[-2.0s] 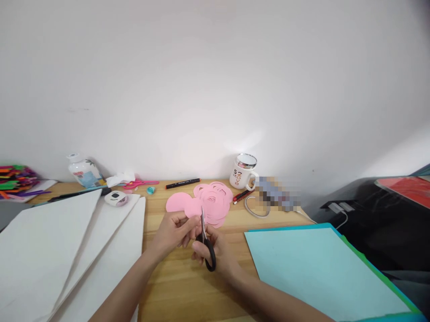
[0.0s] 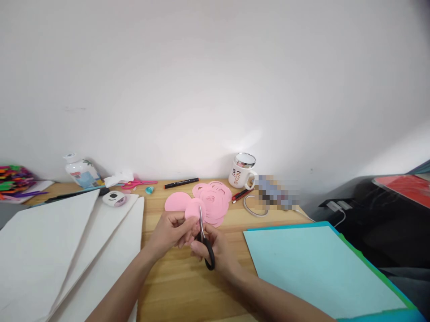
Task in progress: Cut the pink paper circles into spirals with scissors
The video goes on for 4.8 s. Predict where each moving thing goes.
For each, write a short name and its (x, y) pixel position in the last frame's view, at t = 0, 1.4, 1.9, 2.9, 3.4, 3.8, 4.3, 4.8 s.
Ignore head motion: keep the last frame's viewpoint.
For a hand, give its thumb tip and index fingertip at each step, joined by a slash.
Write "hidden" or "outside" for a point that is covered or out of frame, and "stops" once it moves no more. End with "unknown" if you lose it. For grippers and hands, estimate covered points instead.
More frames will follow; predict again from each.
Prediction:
left hand: (198, 218)/(190, 236) (197, 218)/(189, 235) (191, 212)/(185, 228) (198, 219)/(192, 236) (193, 214)/(187, 233) (190, 210)/(186, 228) (196, 218)/(190, 234) (196, 217)/(187, 235)

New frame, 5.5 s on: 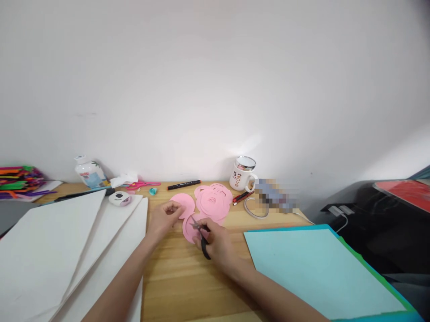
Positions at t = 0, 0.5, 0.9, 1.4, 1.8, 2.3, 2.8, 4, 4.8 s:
black-handled scissors: (202, 234) (187, 267) (197, 244) (193, 246) (199, 242) (219, 175) (218, 194) (203, 230) (204, 229)
pink paper spiral: (193, 229) (187, 242) (190, 255) (192, 271) (201, 263) (219, 186) (216, 200) stops
pink paper circle: (182, 204) (182, 204) (182, 204) (183, 206) (182, 206) (166, 194) (174, 195) (186, 201) (186, 202)
left hand: (186, 210)/(183, 215) (184, 216)/(185, 210) (184, 213)/(185, 215) (179, 211)/(181, 215) (176, 206)/(177, 209) (163, 198)/(163, 199) (177, 200)/(174, 201) (195, 213)/(194, 214) (197, 214)/(195, 211)
right hand: (197, 239)/(195, 233) (193, 264)/(181, 263) (197, 248)/(193, 240) (207, 255)/(192, 248) (210, 247)/(200, 239) (226, 182)/(218, 175) (208, 194)/(210, 192) (192, 242)/(194, 230) (189, 237)/(199, 226)

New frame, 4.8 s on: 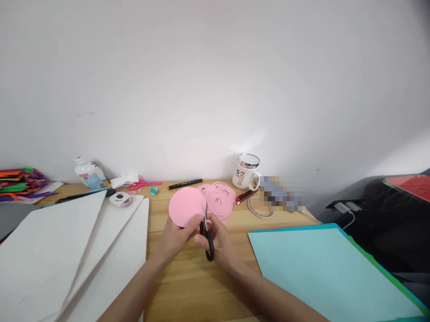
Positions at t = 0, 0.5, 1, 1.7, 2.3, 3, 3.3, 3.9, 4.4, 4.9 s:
left hand: (199, 215)/(197, 212) (198, 216)/(194, 227) (199, 217)/(197, 213) (197, 216)/(188, 228) (199, 219)/(195, 222) (196, 217)/(190, 224) (195, 214)/(184, 232) (200, 220)/(196, 223) (198, 218)/(192, 226) (196, 212)/(185, 233)

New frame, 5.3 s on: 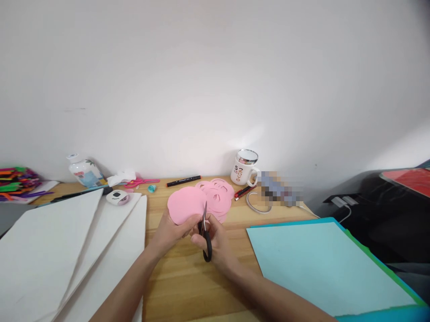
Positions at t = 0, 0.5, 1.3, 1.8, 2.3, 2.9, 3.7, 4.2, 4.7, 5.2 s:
left hand: (197, 216)/(192, 222) (196, 215)/(189, 223) (196, 213)/(187, 226) (196, 216)/(188, 222) (193, 212)/(180, 229) (196, 216)/(189, 226) (194, 212)/(181, 229) (196, 213)/(188, 226) (197, 214)/(193, 216) (196, 213)/(190, 226)

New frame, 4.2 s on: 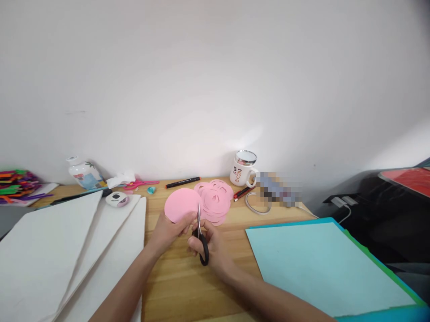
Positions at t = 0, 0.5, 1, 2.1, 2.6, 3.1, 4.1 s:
left hand: (195, 214)/(187, 227) (196, 216)/(192, 218) (194, 215)/(189, 228) (195, 216)/(187, 227) (194, 216)/(185, 227) (194, 212)/(186, 232) (194, 217)/(188, 229)
right hand: (188, 240)/(195, 232) (188, 241)/(196, 227) (191, 236)/(197, 228) (187, 241)/(198, 221) (188, 237)/(197, 222) stops

